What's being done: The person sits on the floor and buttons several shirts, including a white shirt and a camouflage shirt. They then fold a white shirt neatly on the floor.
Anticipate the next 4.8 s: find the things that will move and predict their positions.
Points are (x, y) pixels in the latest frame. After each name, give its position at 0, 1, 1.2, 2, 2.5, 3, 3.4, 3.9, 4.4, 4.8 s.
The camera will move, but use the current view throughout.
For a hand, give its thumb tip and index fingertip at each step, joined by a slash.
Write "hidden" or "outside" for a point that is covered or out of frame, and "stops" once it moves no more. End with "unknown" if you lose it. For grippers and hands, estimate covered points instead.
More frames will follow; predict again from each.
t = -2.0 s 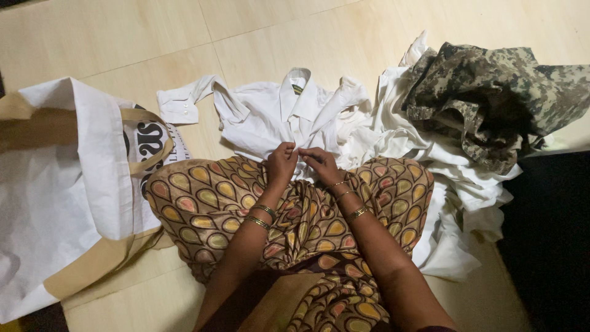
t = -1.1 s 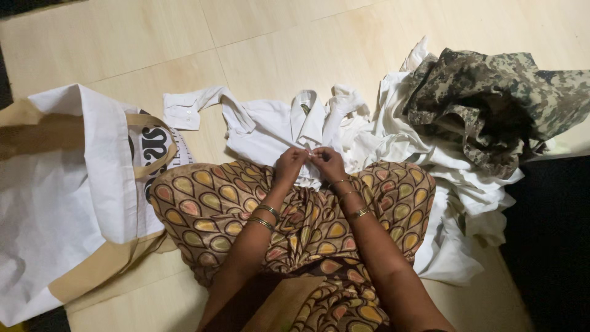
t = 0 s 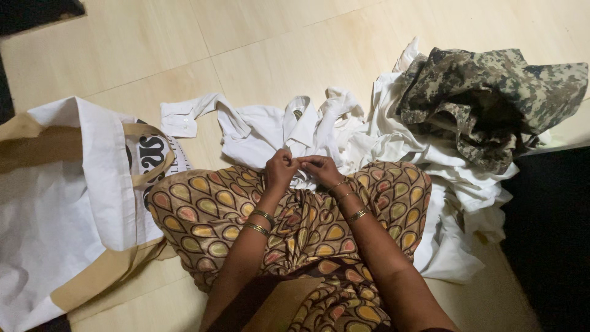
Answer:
white pointed-collar shirt: (282, 137) (285, 168) (283, 163) (476, 105) (499, 101) stops
white band-collar shirt: (450, 240) (450, 240) (450, 240) (450, 240) (450, 240) (476, 224) (379, 213) (335, 179) (300, 168) (337, 162)
left hand: (296, 159)/(290, 159) (309, 188)/(292, 157) (282, 167)/(272, 135) (325, 191)/(322, 175) (283, 176)/(282, 167) (334, 187)/(338, 178) (338, 197)/(355, 190) (189, 144)/(204, 132) (322, 192)/(313, 175) (272, 143)/(272, 143)
right hand: (303, 164)/(299, 160) (283, 219)/(288, 214) (281, 218)/(293, 188) (478, 122)/(502, 110) (449, 219)/(501, 224) (460, 224)/(469, 220) (301, 261)/(293, 242) (416, 225)/(443, 201) (354, 188)/(359, 158) (373, 121)/(389, 92)

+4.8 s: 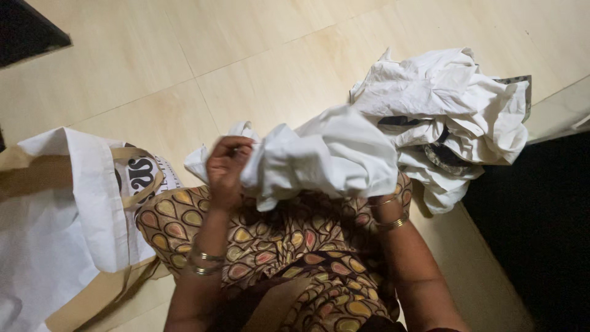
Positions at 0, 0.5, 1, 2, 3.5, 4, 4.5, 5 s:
white pointed-collar shirt: (441, 95) (441, 95) (441, 95) (441, 95) (471, 93) (473, 82) (458, 89) (458, 89)
white band-collar shirt: (309, 161) (282, 68) (267, 92) (280, 115) (283, 98) (277, 112) (267, 121) (275, 129)
camouflage shirt: (444, 155) (444, 155) (444, 155) (444, 155) (466, 145) (469, 142) (467, 148) (467, 148)
crumpled white garment: (415, 161) (415, 161) (415, 161) (415, 161) (403, 131) (402, 138) (422, 149) (422, 149)
left hand: (248, 150)/(249, 151) (124, 40)/(104, 20) (282, 180)/(274, 165) (253, 172)/(262, 146) (266, 164)/(262, 142) (231, 176)/(230, 175) (264, 172)/(267, 161) (279, 178)/(279, 176)
right hand: (343, 123)/(355, 96) (370, 29)/outside (302, 169)/(305, 150) (364, 170)/(362, 164) (423, 139)/(419, 130) (413, 131)/(412, 127) (287, 173)/(291, 168) (277, 152)/(287, 146)

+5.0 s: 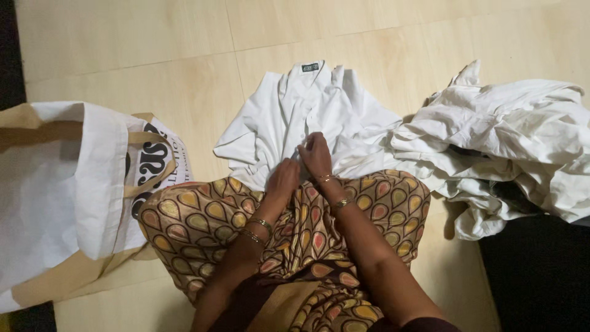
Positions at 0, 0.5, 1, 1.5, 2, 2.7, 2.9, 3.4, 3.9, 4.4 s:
left hand: (295, 172)/(296, 171) (290, 159)/(289, 151) (287, 159)/(279, 143) (289, 155)/(286, 145) (293, 157)/(293, 156) (293, 159)/(293, 153) (293, 158)/(293, 154) (291, 158)/(289, 156) (293, 161)/(290, 156) (303, 162)/(305, 157)
right hand: (299, 147)/(310, 142) (301, 152)/(303, 150) (300, 150)/(306, 151) (305, 150)/(310, 156) (298, 159)/(304, 157) (298, 159)/(300, 158) (296, 161)/(300, 159) (295, 164)/(298, 161) (300, 160)/(299, 160) (304, 159)/(313, 149)

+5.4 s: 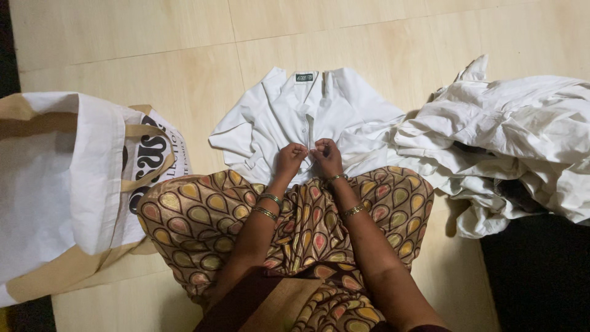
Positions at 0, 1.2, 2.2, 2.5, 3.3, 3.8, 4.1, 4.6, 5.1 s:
right hand: (312, 151)/(317, 143) (313, 152)/(312, 149) (310, 153)/(317, 145) (310, 153)/(315, 147) (306, 154)/(309, 149) (304, 158)/(307, 151) (305, 157)/(307, 153) (303, 158)/(306, 157) (302, 159)/(307, 158)

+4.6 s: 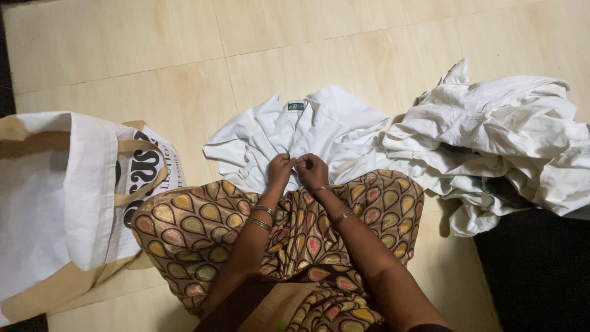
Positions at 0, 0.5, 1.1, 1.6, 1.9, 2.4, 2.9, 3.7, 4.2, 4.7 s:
white band-collar shirt: (294, 141) (295, 142) (296, 141) (295, 142) (296, 142) (295, 141) (301, 156) outside (236, 6) (244, 46)
left hand: (295, 158)/(293, 157) (295, 160)/(292, 156) (294, 160)/(292, 157) (295, 158)/(292, 155) (296, 159)/(293, 157) (290, 150)/(287, 146) (279, 150)/(268, 133) outside unknown
right hand: (297, 162)/(299, 161) (296, 164)/(301, 162) (297, 167)/(300, 162) (295, 167)/(300, 162) (298, 163)/(300, 162) (304, 162)/(305, 159) (338, 119)/(331, 90) outside (267, 134)/(244, 120) (353, 129)/(357, 114)

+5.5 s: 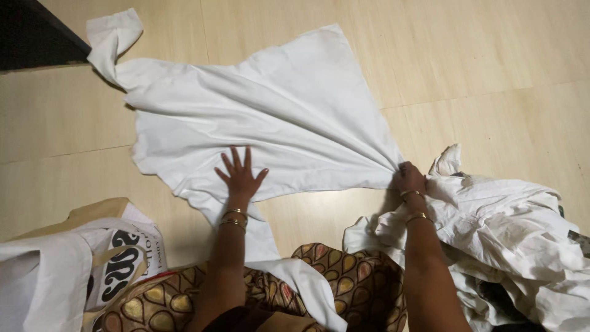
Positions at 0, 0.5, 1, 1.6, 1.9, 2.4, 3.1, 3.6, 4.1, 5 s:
white band-collar shirt: (267, 124) (298, 132) (274, 164) (276, 169) (277, 163) (272, 173) (273, 177) (272, 184) (275, 189) (282, 176)
left hand: (267, 171)/(246, 147) (276, 187)/(264, 162) (237, 269)/(222, 233) (243, 296)/(251, 281) (217, 286)/(218, 281) (246, 295)/(251, 288) outside/(144, 318) outside/(142, 319) outside (140, 166)/(141, 159)
right hand: (396, 170)/(399, 166) (407, 192)/(412, 188) (386, 237)/(392, 224) (394, 240)/(397, 234) (409, 235)/(413, 230) (402, 243)/(413, 245) (389, 226)/(400, 228) (395, 231)/(395, 232) (419, 244)/(439, 232) (436, 177)/(439, 164)

